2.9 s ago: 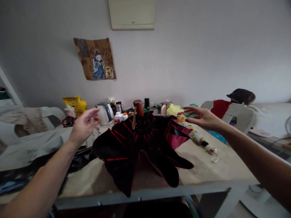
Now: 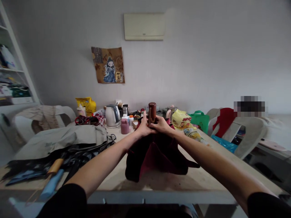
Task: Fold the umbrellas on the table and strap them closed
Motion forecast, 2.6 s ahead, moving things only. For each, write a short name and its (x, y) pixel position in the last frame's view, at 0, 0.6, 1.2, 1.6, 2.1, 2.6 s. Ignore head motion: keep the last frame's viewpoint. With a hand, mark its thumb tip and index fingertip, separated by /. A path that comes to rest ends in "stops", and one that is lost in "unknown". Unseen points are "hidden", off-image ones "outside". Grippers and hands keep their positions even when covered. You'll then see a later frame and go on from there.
burgundy folding umbrella: (154, 147) (156, 144) (160, 143) (156, 140) (156, 141) (154, 141)
right hand: (147, 125)/(149, 122) (153, 122)/(155, 121) (155, 116)/(154, 117) (163, 111)/(157, 113) (162, 142)/(163, 134) (159, 134)/(157, 126)

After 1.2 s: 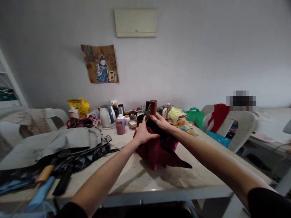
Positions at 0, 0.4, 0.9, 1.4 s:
burgundy folding umbrella: (156, 143) (152, 140) (152, 141) (150, 141)
left hand: (159, 134)/(146, 115) (154, 124)/(154, 118) (156, 124)/(154, 117) (155, 129)/(153, 120)
right hand: (150, 116)/(149, 116) (157, 110)/(152, 112) (157, 141)/(158, 133) (154, 133)/(152, 125)

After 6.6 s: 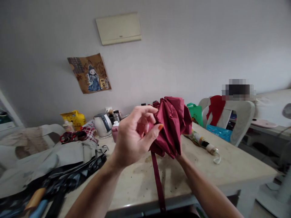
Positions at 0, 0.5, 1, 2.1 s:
left hand: (161, 127)/(157, 114) (162, 127)/(164, 116) (171, 122)/(163, 116) (168, 117)/(163, 110)

